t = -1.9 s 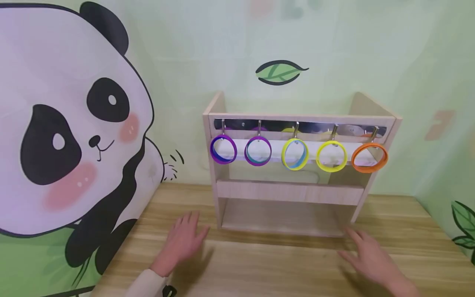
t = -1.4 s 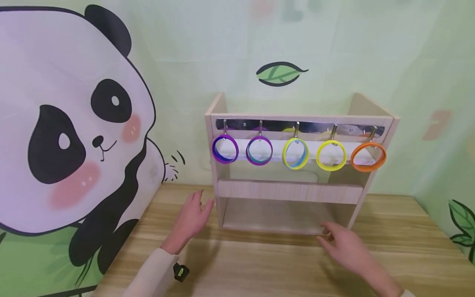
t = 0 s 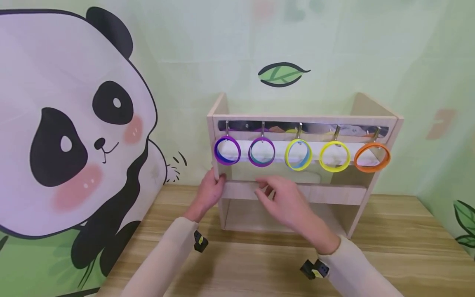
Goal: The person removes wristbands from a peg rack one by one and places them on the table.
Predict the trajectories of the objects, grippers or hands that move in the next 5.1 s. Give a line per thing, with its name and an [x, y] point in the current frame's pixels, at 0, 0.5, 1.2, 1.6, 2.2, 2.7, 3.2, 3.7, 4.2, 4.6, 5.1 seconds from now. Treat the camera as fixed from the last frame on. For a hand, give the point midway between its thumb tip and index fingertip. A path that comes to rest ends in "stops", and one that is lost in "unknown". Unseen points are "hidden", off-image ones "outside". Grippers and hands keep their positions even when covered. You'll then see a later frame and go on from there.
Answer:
purple wristband: [227, 150] [227, 150] [227, 150] [226, 150] [227, 151] [228, 153] [229, 154] [235, 169] [244, 201] [249, 223] [250, 244]
right hand: [251, 184] [236, 164] [231, 144] [231, 143] [231, 140] [230, 139] [232, 140] [237, 154] [244, 185] [248, 206] [249, 224]

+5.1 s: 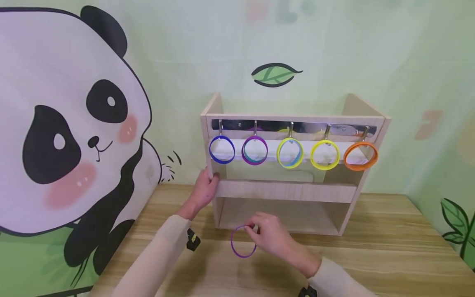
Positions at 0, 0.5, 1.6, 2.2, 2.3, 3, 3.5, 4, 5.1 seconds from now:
purple wristband: [243, 241] [243, 257] [239, 253] [237, 247] stops
right hand: [242, 222] [241, 237] [240, 235] [239, 230] [239, 229] [239, 219] [234, 207] [234, 184] [225, 148]

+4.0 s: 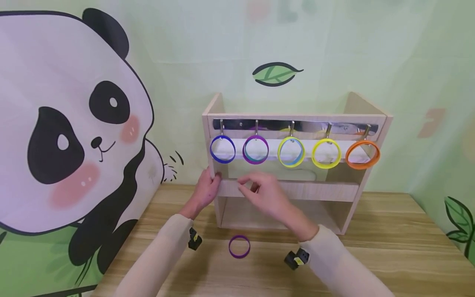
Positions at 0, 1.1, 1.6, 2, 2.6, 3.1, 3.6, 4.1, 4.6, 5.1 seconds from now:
dark blue wristband: [223, 149] [223, 149] [222, 149] [218, 150] [219, 151] [222, 152] [227, 158] [235, 174] [246, 190] [255, 206]
right hand: [235, 183] [227, 148] [224, 144] [224, 143] [226, 144] [226, 140] [231, 143] [237, 157] [245, 173] [253, 190]

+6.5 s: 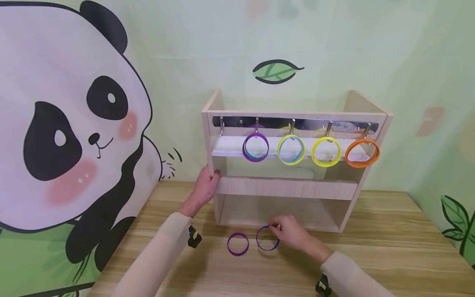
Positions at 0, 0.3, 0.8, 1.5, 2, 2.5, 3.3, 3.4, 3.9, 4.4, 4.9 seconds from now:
right hand: [264, 221] [262, 223] [259, 225] [260, 223] [261, 219] [259, 213] [262, 193] [262, 190] [261, 169] [262, 154] [260, 144]

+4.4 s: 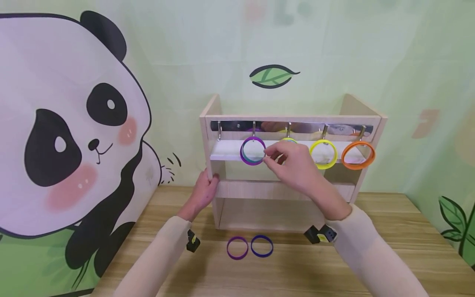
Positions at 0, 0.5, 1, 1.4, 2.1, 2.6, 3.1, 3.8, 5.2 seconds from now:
purple wristband: [253, 151] [253, 151] [253, 151] [251, 151] [253, 153] [254, 154] [256, 163] [256, 196] [243, 256]
right hand: [259, 157] [257, 147] [257, 143] [253, 144] [254, 140] [253, 140] [256, 147] [253, 180] [239, 237]

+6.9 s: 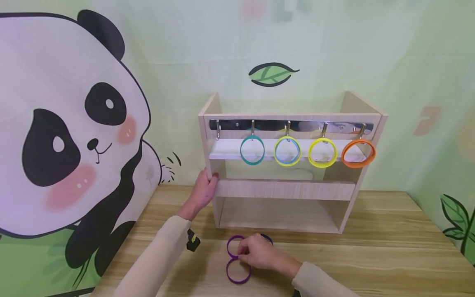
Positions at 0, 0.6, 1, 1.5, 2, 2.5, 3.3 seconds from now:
right hand: [236, 249] [243, 236] [248, 224] [253, 203] [257, 188] [256, 170] [258, 147]

